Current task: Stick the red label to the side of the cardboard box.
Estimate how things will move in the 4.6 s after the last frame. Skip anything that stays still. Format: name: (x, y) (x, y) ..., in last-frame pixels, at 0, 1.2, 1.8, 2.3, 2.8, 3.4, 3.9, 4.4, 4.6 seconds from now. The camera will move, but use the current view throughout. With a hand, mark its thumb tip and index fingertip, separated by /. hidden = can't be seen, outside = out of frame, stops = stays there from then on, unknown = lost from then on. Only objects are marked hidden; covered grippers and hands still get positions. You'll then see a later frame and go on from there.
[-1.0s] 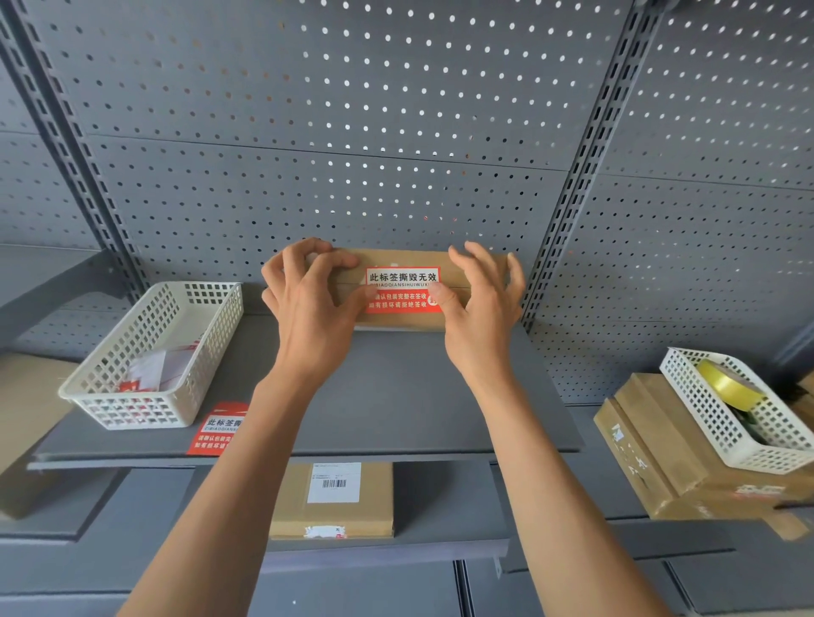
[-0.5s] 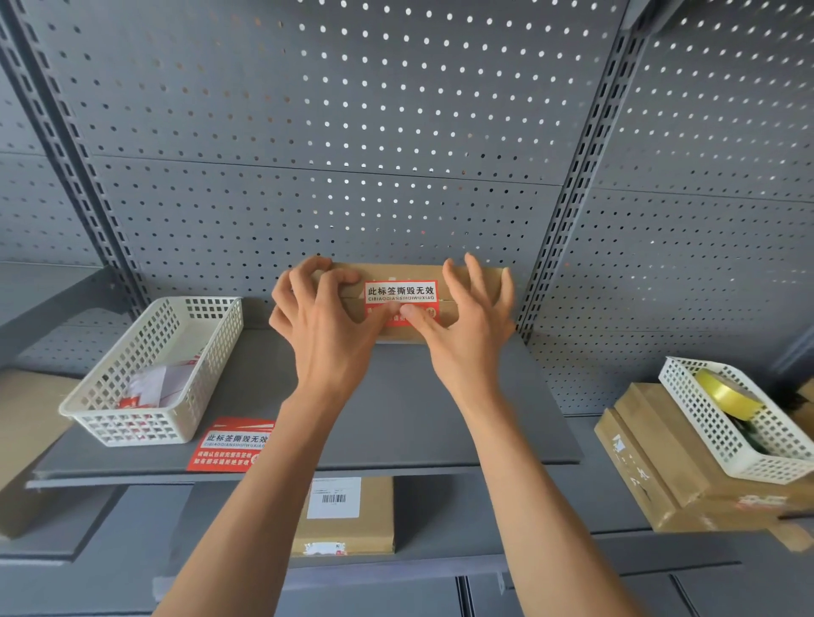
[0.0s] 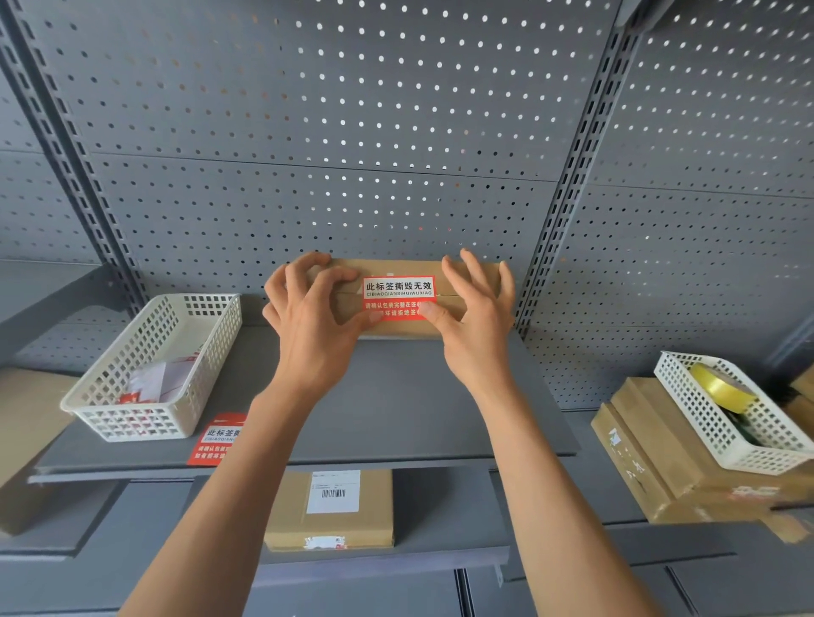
left hand: (381, 312)/(359, 276) (377, 317)/(356, 275) (398, 312)/(356, 275) (371, 301)/(357, 278) (372, 283)/(358, 272) (375, 316)/(358, 272) (413, 320)/(352, 273) (391, 313)/(354, 275) (380, 308)/(354, 276)
right hand: (422, 300)/(445, 258) (436, 311)/(451, 260) (406, 309)/(440, 260) (443, 306)/(444, 260) (432, 280)/(439, 256) (436, 318)/(441, 259) (405, 314)/(440, 260) (432, 310)/(442, 262) (446, 306)/(441, 261)

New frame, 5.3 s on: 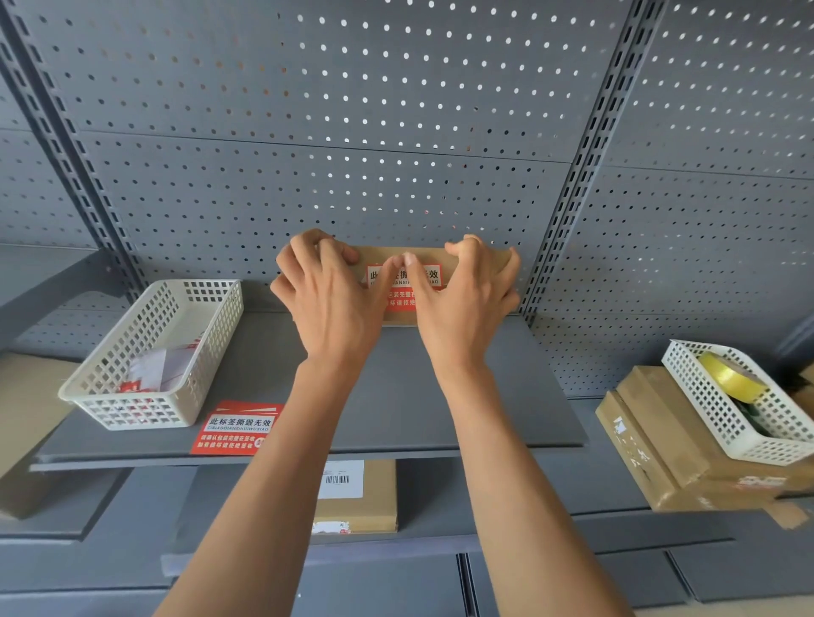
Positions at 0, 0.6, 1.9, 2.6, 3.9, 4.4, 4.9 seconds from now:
brown cardboard box with red and white label: (406, 286) (408, 287) (410, 290) (410, 290) (409, 301) (409, 312) (396, 348)
left hand: (402, 253)/(351, 267) (365, 253)/(350, 267) (404, 296)/(353, 269) (377, 304)/(358, 267) (397, 323)/(352, 272) (371, 341)/(350, 288) (366, 389)/(355, 359)
right hand: (411, 252)/(450, 253) (450, 253)/(449, 255) (420, 286)/(448, 254) (448, 293)/(452, 254) (414, 316)/(456, 253) (449, 332)/(451, 275) (437, 398)/(431, 369)

